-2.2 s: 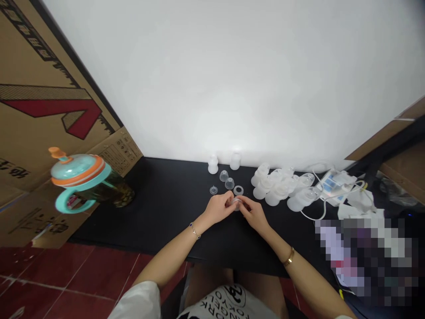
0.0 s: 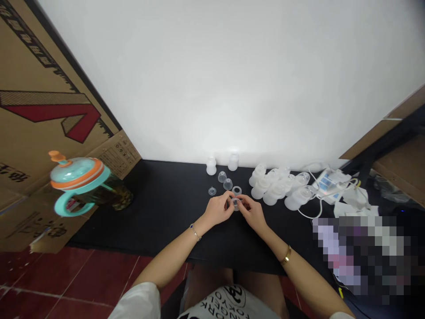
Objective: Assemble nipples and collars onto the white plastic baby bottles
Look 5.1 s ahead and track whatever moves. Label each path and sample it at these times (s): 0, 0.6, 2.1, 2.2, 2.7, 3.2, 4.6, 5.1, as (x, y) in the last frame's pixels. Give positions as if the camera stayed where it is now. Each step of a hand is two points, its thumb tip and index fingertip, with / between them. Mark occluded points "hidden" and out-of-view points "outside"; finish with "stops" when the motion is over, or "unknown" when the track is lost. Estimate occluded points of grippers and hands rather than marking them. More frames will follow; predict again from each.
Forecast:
clear nipple with screw collar: (236, 204) (237, 204) (236, 202) (236, 202) (235, 200) (242, 194) (245, 194) (245, 193)
left hand: (233, 202)/(235, 199) (232, 202)/(237, 198) (231, 203)/(234, 200) (232, 203)/(233, 200) (233, 199)/(233, 196) (236, 203)/(237, 192) (216, 190)/(214, 191) (212, 174)/(204, 166)
right hand: (237, 202)/(235, 199) (236, 201)/(235, 199) (236, 205)/(235, 200) (236, 205)/(235, 200) (235, 200)/(230, 198) (240, 197)/(238, 195) (248, 190)/(242, 197) (248, 190)/(242, 196)

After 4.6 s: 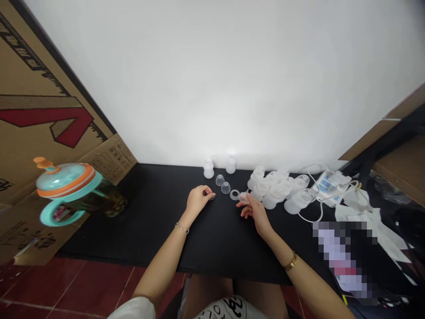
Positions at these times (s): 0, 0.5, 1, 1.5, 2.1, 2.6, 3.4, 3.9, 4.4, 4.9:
white plastic baby bottle: (209, 168) (209, 168) (207, 167) (212, 177) (212, 178) (226, 188) (228, 190) (225, 191) (228, 196) (229, 197)
left hand: (214, 194)/(212, 195) (209, 177)/(201, 169) (209, 173)/(203, 169) (212, 177)/(207, 173) (211, 179)/(215, 178) (222, 188)/(230, 188) (233, 198)/(228, 187) (222, 198)/(222, 187) (222, 201)/(226, 191) (227, 203)/(229, 192)
right hand: (246, 193)/(240, 201) (246, 194)/(240, 200) (250, 191)/(244, 197) (248, 193)/(242, 198) (249, 194)/(241, 199) (251, 194)/(242, 197) (249, 195)/(243, 196) (244, 200)/(244, 193) stops

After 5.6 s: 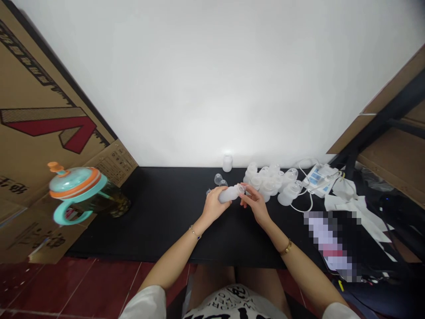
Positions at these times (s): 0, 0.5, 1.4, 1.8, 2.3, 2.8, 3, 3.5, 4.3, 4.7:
left hand: (229, 201)/(229, 188) (227, 202)/(230, 189) (229, 203)/(231, 190) (230, 203)/(232, 190) (231, 203)/(233, 190) (234, 202)/(233, 190) (235, 203)/(233, 190) (233, 202)/(233, 190) (231, 201)/(233, 188) (240, 205)/(238, 197)

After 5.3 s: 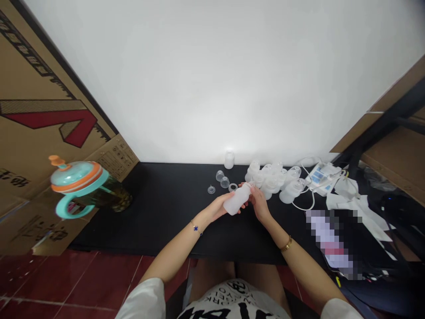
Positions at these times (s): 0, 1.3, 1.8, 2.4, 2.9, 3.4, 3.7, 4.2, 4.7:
left hand: (235, 191)/(245, 198) (234, 190)/(239, 191) (236, 195)/(238, 191) (237, 198)/(240, 192) (238, 202)/(239, 192) (235, 196)/(239, 192) (234, 194)/(240, 192) (236, 196)/(240, 192) (237, 198)/(239, 190)

